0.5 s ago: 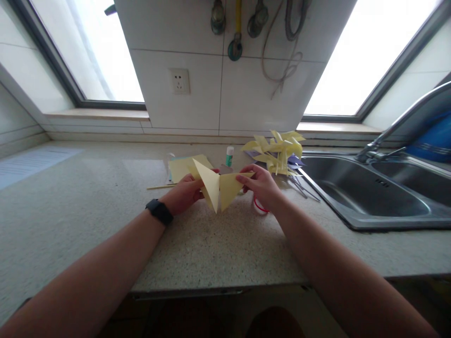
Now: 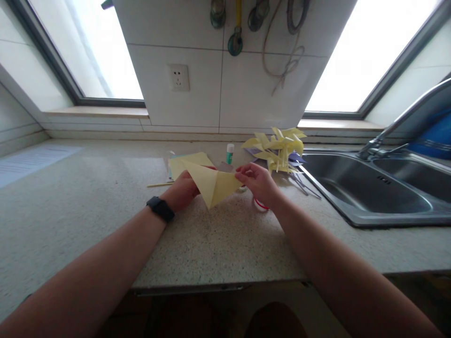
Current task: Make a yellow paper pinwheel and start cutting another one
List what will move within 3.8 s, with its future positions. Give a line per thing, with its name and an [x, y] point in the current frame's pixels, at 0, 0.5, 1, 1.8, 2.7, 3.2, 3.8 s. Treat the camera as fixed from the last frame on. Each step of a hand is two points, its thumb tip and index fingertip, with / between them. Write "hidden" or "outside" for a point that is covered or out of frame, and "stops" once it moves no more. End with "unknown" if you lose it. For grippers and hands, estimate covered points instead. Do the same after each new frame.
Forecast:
yellow paper square with diagonal slits: [212, 184] [207, 184] [209, 185] [216, 175] [222, 187] [231, 170] [222, 166]
left hand: [214, 178]/[215, 172] [210, 172]/[212, 170] [211, 175]/[213, 173] [214, 176]/[218, 170] [216, 180]/[220, 177] [201, 164]/[218, 169] [216, 177]/[218, 167]
right hand: [235, 174]/[241, 176] [230, 188]/[234, 183] [230, 193]/[227, 182] [232, 178]/[230, 188] [232, 180]/[231, 174] [242, 166]/[243, 163] [240, 167]/[242, 165]

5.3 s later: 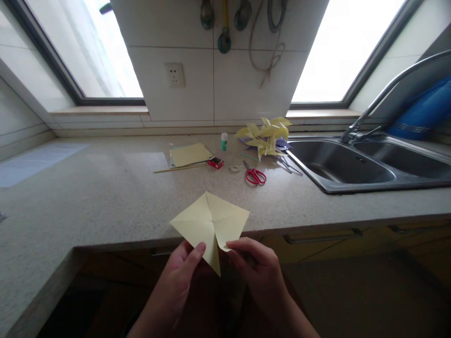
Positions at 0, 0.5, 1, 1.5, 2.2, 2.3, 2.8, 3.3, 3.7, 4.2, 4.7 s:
yellow paper square with diagonal slits: [212, 223] [215, 220] [212, 218] [214, 211] [218, 192] [217, 192] [216, 192] [212, 190] stops
left hand: [207, 241]/[212, 245] [210, 262]/[217, 272] [215, 262]/[217, 235] [214, 236]/[212, 229] [218, 217]/[218, 207] [217, 217]/[217, 207] [215, 217]/[217, 208] [216, 213]/[214, 209] stops
right hand: [230, 252]/[227, 249] [233, 245]/[232, 242] [237, 236]/[233, 234] [234, 244]/[229, 245] [227, 221]/[225, 214] [226, 218]/[225, 212] [219, 216]/[216, 216] [217, 210]/[220, 210] stops

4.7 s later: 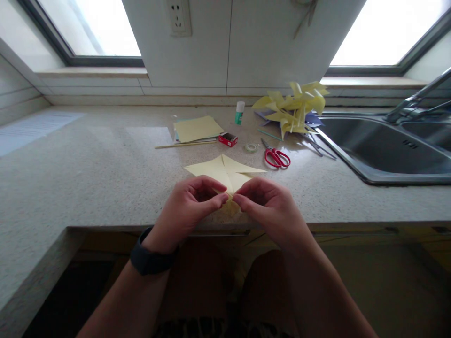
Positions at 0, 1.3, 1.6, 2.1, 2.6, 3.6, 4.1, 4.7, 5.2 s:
red-handled scissors: [275, 156] [285, 163] [287, 206] [260, 239] stops
left hand: [229, 198]/[225, 192] [229, 193]/[222, 188] [228, 192]/[222, 188] [225, 192]/[217, 186] [227, 193]/[220, 187] stops
right hand: [233, 197]/[238, 198] [288, 169]/[292, 172] [280, 225]/[278, 222] [250, 255]/[266, 254] [246, 251]/[263, 253] [247, 250]/[268, 253] stops

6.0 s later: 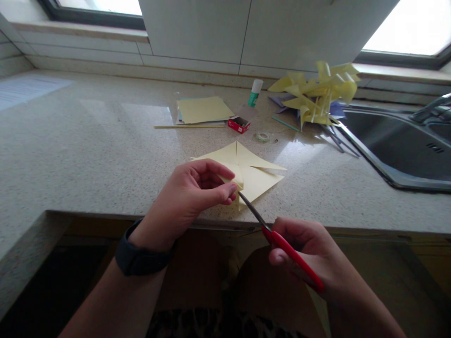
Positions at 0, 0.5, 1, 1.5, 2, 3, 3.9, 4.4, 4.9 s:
yellow paper square with diagonal slits: [240, 170] [230, 162] [229, 161] [222, 158] [222, 157] [223, 158] [233, 161] stops
red-handled scissors: [276, 239] [272, 242] [258, 239] [254, 237] [252, 231] [253, 231] [268, 237] [287, 224] [307, 212]
left hand: [241, 189]/[234, 179] [232, 173]/[221, 168] [232, 172]/[218, 170] [237, 172]/[221, 172] [237, 170]/[223, 169] [234, 171]/[224, 171] [239, 175]/[222, 175] [235, 174]/[227, 174] [244, 187]/[226, 175]
right hand: [262, 257]/[282, 259] [253, 256]/[275, 260] [238, 248]/[261, 257] [241, 252]/[258, 256] [237, 246]/[255, 253] [237, 245]/[257, 253] [269, 259]/[270, 261] unknown

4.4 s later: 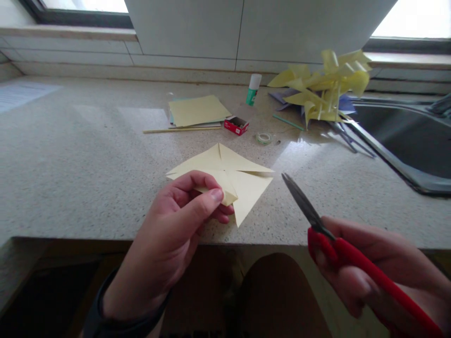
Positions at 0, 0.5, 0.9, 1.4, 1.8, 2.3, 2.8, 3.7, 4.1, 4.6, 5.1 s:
yellow paper square with diagonal slits: [224, 176] [226, 173] [228, 176] [237, 185] [241, 198] [222, 197] [222, 197] [224, 228] [226, 228] [233, 221] [239, 219]
red-handled scissors: [296, 253] [321, 237] [319, 234] [342, 250] [370, 281] [369, 284] [351, 290] [325, 290] [301, 283] [301, 281] [304, 279]
left hand: [229, 191]/[218, 192] [240, 207]/[218, 192] [236, 210]/[217, 192] [235, 225]/[227, 200] [225, 249]/[221, 204] [163, 241]/[157, 210] [220, 240]/[249, 270] [207, 268]/[207, 309] [213, 269]/[212, 295] [234, 278]/[233, 271] [238, 277]/[230, 259]

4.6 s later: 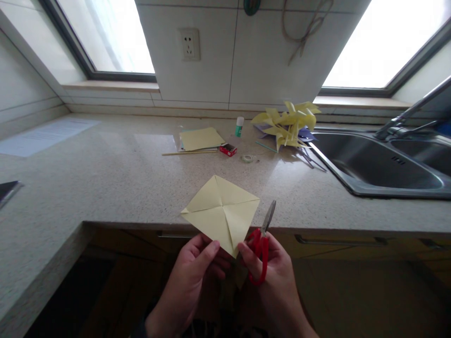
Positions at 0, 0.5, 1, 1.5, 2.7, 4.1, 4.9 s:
yellow paper square with diagonal slits: [223, 207] [226, 206] [231, 200] [233, 196] [237, 191] stops
red-handled scissors: [261, 241] [263, 240] [269, 227] [275, 222] [265, 203] stops
left hand: [223, 240]/[224, 243] [225, 240]/[222, 234] [239, 237]/[230, 223] [234, 222]/[233, 220] [233, 214]/[226, 217] [242, 218]/[236, 227] [242, 216]/[237, 224]
right hand: [239, 245]/[250, 250] [240, 241]/[248, 246] [248, 229]/[255, 233] [252, 229]/[257, 229] [241, 214]/[252, 213] stops

